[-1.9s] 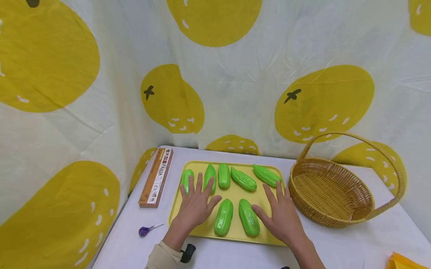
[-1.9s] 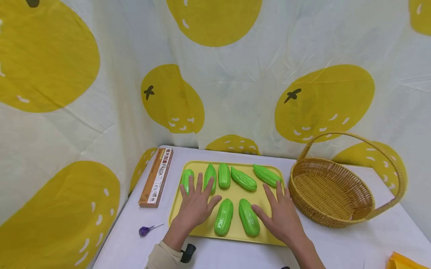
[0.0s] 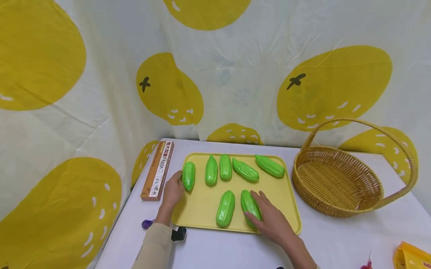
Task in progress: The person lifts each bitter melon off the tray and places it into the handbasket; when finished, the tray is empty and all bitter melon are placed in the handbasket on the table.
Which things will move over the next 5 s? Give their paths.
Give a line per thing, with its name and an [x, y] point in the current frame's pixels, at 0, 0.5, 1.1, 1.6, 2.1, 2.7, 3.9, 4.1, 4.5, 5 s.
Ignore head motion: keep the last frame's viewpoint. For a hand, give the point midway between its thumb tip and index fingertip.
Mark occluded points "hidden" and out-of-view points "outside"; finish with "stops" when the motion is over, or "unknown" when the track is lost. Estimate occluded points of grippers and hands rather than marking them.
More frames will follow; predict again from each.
green bitter melon: [250, 208] [249, 207] [249, 207] [249, 207] [248, 206] [251, 200] [293, 173] [303, 171] [313, 170] [325, 170]
right hand: [253, 202] [251, 204] [250, 207] [250, 208] [249, 208] [253, 202] [294, 174] [304, 172] [315, 170] [329, 169]

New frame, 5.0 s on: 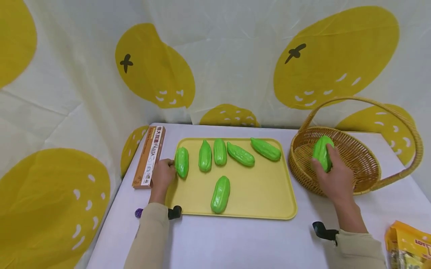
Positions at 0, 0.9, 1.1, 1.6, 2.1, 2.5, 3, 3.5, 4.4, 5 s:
green bitter melon: [323, 153] [330, 156] [330, 155] [331, 157] [332, 159] stops
right hand: [328, 151] [333, 152] [334, 151] [335, 152] [337, 154] [338, 154] [339, 155] [338, 154] [307, 156] [266, 178]

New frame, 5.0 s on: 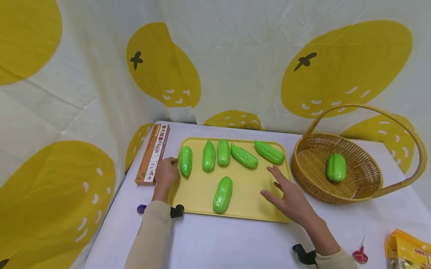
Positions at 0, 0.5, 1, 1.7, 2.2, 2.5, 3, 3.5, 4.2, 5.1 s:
green bitter melon: [223, 194] [223, 194] [223, 194] [223, 194] [222, 195] [222, 195] [222, 195] [221, 195] [222, 194] [228, 186]
right hand: [270, 180] [254, 182] [238, 186] [228, 189] [224, 189] [222, 191] [222, 193] [222, 195] [223, 193] [229, 187]

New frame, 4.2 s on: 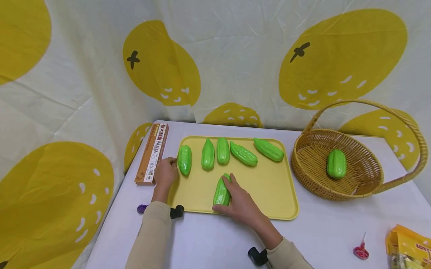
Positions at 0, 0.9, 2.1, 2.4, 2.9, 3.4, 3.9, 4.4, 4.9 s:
green bitter melon: [222, 192] [228, 184] [267, 170] [276, 167] [298, 157] [314, 155] [322, 156] [320, 156] [323, 160]
right hand: [222, 192] [229, 185] [270, 171] [279, 167] [303, 156] [320, 152] [326, 153] [323, 153] [327, 156]

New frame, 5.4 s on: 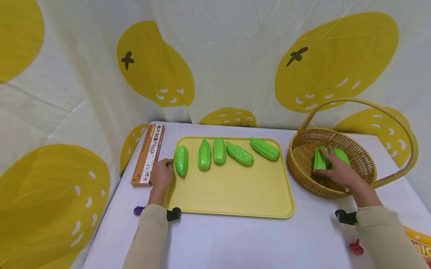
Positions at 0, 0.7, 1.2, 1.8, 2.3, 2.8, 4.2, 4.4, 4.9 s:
right hand: [323, 159] [322, 160] [323, 158] [323, 148] [308, 146] [288, 146] [269, 148] stops

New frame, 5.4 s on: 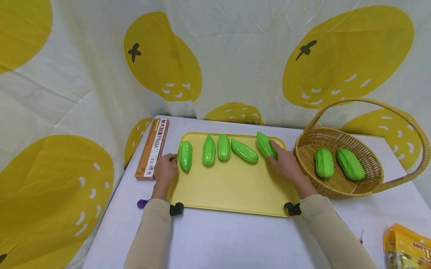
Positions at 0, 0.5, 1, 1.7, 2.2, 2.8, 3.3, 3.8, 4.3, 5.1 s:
green bitter melon: [266, 145] [267, 144] [268, 143] [283, 143] [297, 144] [306, 146] [309, 148] [308, 150] [311, 153] [317, 157]
right hand: [274, 148] [275, 147] [277, 147] [292, 148] [306, 149] [315, 149] [318, 151] [316, 153] [319, 154] [324, 159]

